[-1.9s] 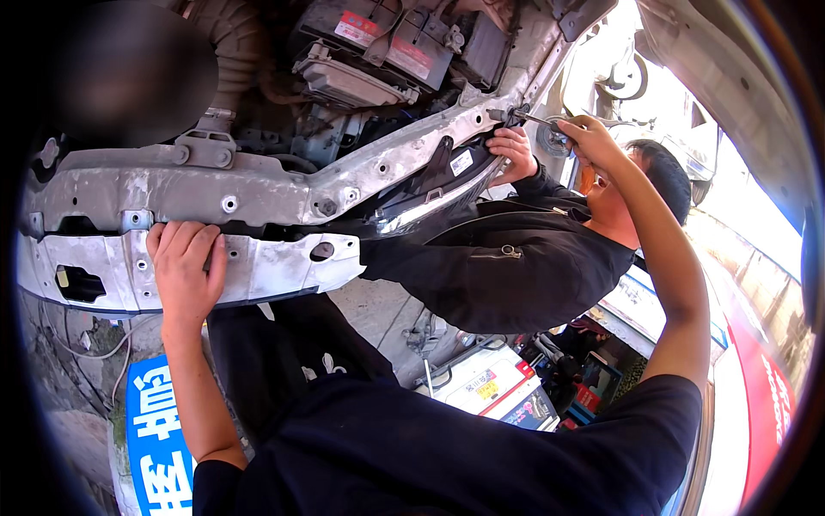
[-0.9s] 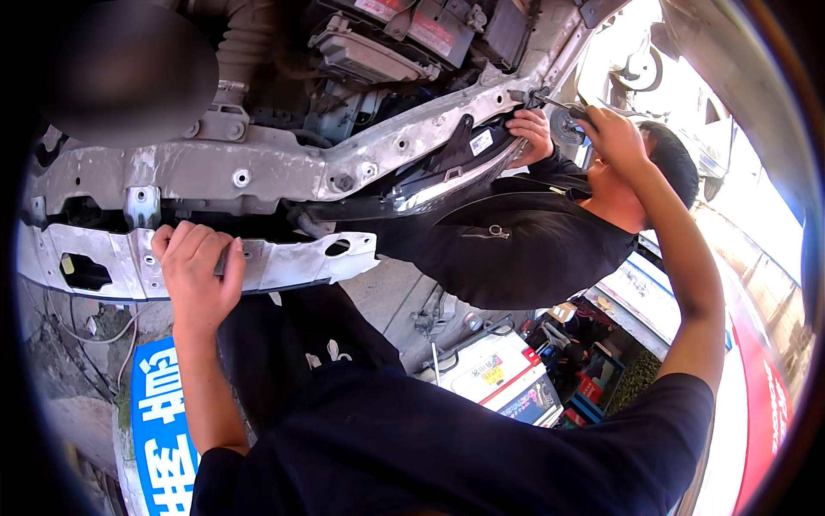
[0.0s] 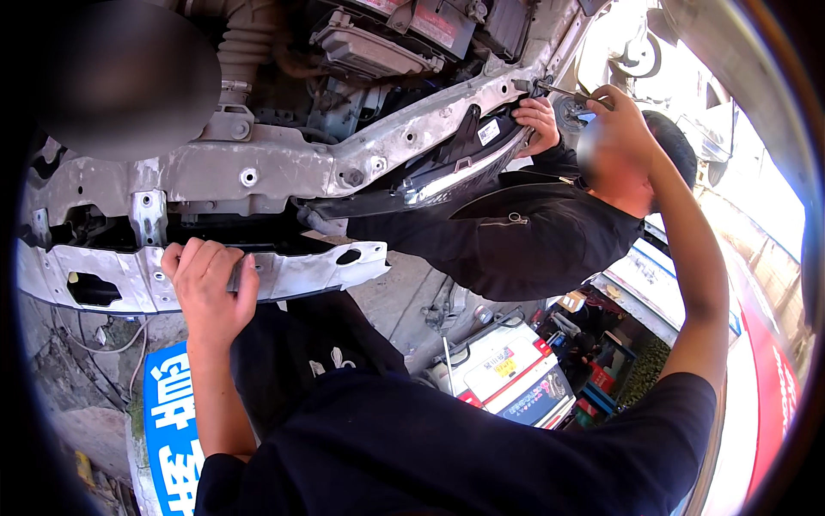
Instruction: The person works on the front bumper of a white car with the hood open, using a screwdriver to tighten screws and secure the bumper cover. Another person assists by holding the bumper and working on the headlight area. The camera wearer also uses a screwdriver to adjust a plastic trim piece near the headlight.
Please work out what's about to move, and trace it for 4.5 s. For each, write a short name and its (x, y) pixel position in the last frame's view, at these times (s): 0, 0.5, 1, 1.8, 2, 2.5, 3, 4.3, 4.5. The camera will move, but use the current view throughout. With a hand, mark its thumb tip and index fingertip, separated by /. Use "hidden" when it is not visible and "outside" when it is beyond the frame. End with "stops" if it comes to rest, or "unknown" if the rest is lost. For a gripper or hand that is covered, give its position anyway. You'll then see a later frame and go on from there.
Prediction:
left hand: (247, 259)/(237, 257) (247, 257)/(237, 256) (247, 252)/(237, 254) (245, 255)/(238, 260) (245, 254)/(237, 259) (246, 250)/(237, 259) (244, 245)/(236, 255) stops
right hand: (591, 93)/(595, 100) (598, 93)/(602, 95) (595, 94)/(601, 94) (599, 99)/(604, 98) (597, 96)/(603, 100) (595, 95)/(605, 92) (600, 99)/(609, 102) (598, 92)/(602, 90) (601, 87)/(602, 83)

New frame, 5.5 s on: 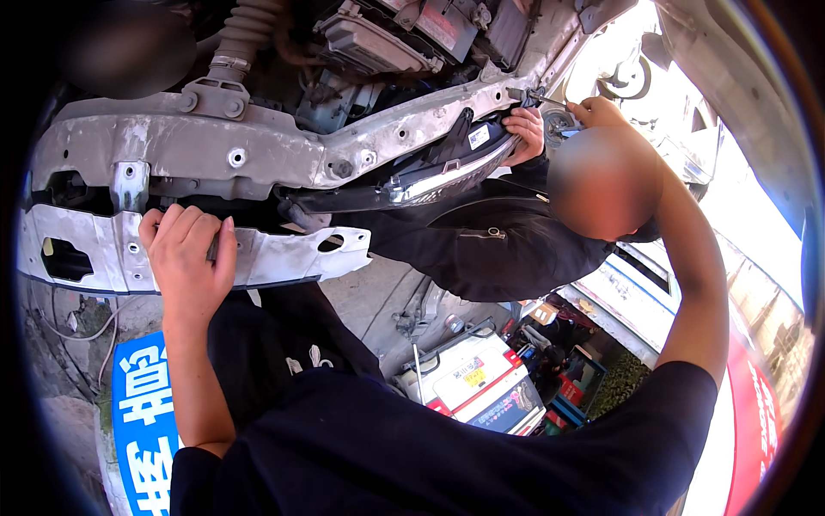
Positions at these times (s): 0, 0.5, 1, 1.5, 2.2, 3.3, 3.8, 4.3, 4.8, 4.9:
black-handled screwdriver: (558, 103) (547, 101) (548, 102) (559, 103) (596, 109) (338, 313) (321, 330) (362, 298) (316, 214) (304, 204)
white front bumper cover: (133, 254) (123, 262) (122, 268) (127, 257) (121, 267) (129, 302) (134, 288) (163, 316) (176, 341) (175, 337)
left hand: (223, 217)/(214, 232) (224, 220)/(213, 232) (231, 220)/(220, 229) (230, 222)/(219, 230) (232, 221)/(219, 227) (211, 205)/(208, 185) (439, 3)/outside (319, 289)/(295, 274) (314, 311)/(292, 301) (314, 312)/(293, 303)
right hand: (571, 112)/(583, 118) (557, 112)/(581, 122) (566, 116)/(569, 116) (574, 112)/(580, 111) (610, 120)/(613, 122) (346, 335)/(342, 328) (329, 349)/(330, 341) (364, 320)/(354, 317) (322, 239)/(313, 237) (304, 229)/(296, 229)

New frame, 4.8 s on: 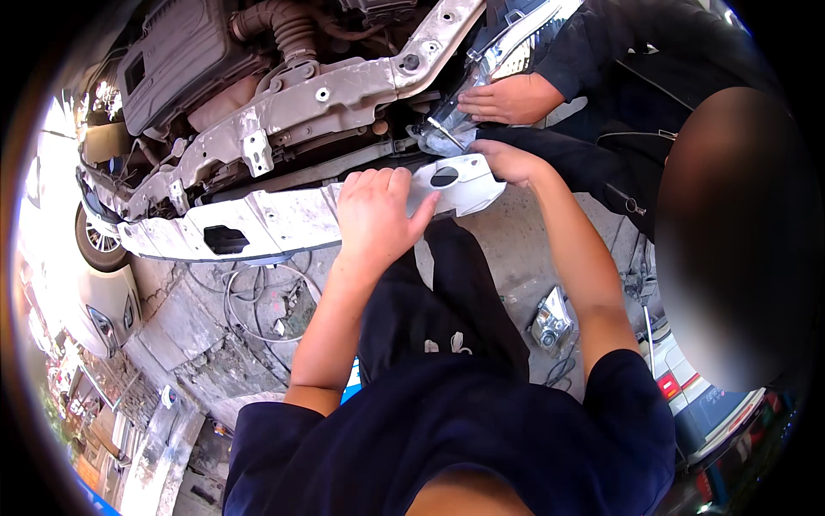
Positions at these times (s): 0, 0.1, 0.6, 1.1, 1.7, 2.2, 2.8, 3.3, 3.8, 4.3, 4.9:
black-handled screwdriver: (450, 137) (438, 134) (423, 149) (423, 146) (422, 144) (418, 148) (417, 136) (415, 131) (420, 164) (429, 158) (427, 144)
white front bumper cover: (278, 224) (279, 222) (279, 209) (270, 201) (330, 198) stops
left hand: (433, 194)/(403, 186) (434, 197)/(404, 188) (433, 195)/(406, 183) (429, 183)/(399, 180) (418, 157)/(394, 174) (415, 133)/(415, 151) (421, 133)/(424, 137) (421, 130)/(423, 132) (420, 126)/(422, 132) stops
right hand: (464, 156)/(460, 161) (447, 156)/(443, 162) (419, 163)/(417, 164) (414, 158)/(413, 160) (413, 162)/(417, 168) (408, 165)/(410, 172) (409, 160)/(416, 164) (411, 157)/(423, 158) (406, 144)/(407, 156) (409, 147)/(418, 154) (409, 141)/(421, 151)

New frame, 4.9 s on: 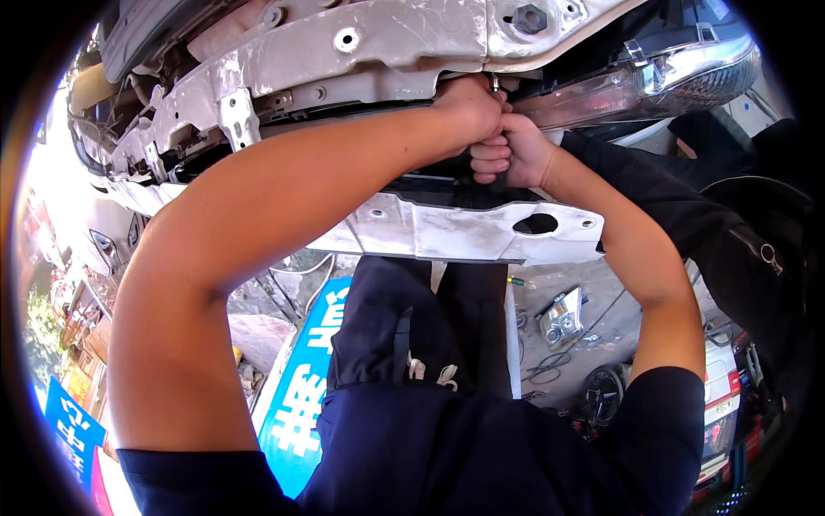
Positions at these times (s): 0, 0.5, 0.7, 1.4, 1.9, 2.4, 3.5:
black-handled screwdriver: (500, 132) (494, 144) (492, 141) (503, 144) (496, 148) (491, 148) (498, 155)
right hand: (475, 121)/(490, 139) (472, 129)/(482, 140) (475, 109)/(482, 133) (483, 138)/(488, 137) (480, 137)/(486, 139) (472, 123)/(484, 140) (480, 134)/(488, 142)

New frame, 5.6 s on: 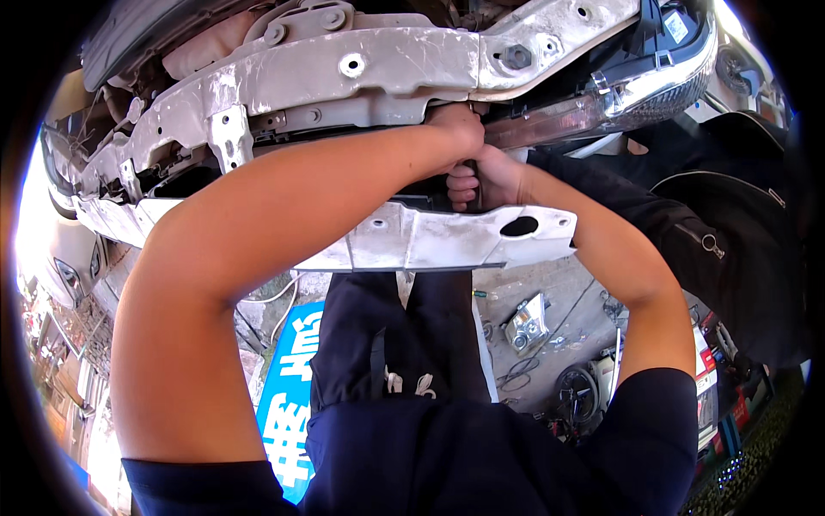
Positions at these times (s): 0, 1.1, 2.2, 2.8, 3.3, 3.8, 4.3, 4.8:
black-handled screwdriver: (474, 168) (483, 164) (487, 162) (475, 164) (479, 161) (483, 149) (483, 173) (474, 164)
left hand: (472, 135)/(463, 139) (484, 138)/(474, 146) (483, 130)/(484, 137) (479, 107)/(475, 124) (487, 112)/(475, 127) (484, 119)/(482, 131) (484, 119)/(480, 137) (480, 117)/(475, 132)
right hand: (449, 151)/(468, 169) (464, 156)/(478, 168) (461, 150)/(479, 162) (459, 154)/(466, 163) (461, 139)/(472, 166) (458, 139)/(479, 157) (458, 146)/(473, 162) (454, 159)/(460, 168)

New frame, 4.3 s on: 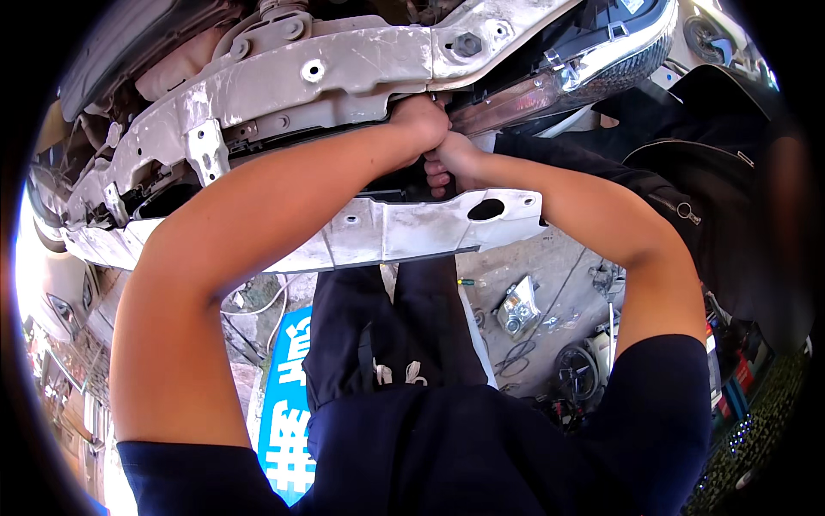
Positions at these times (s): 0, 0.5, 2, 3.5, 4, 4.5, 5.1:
black-handled screwdriver: (449, 161) (440, 154) (442, 150) (436, 147) (425, 135) (435, 140) (418, 132)
left hand: (445, 109)/(443, 126) (441, 107)/(438, 122) (441, 100)/(437, 121) (443, 105)/(437, 130) (426, 111)/(430, 122) (428, 110)/(429, 121) (427, 151)/(432, 143)
right hand: (421, 138)/(437, 152) (419, 151)/(426, 159) (421, 151)/(439, 154) (420, 140)/(429, 151) (413, 150)/(410, 160) (416, 158)/(429, 159) (411, 178)/(420, 179)

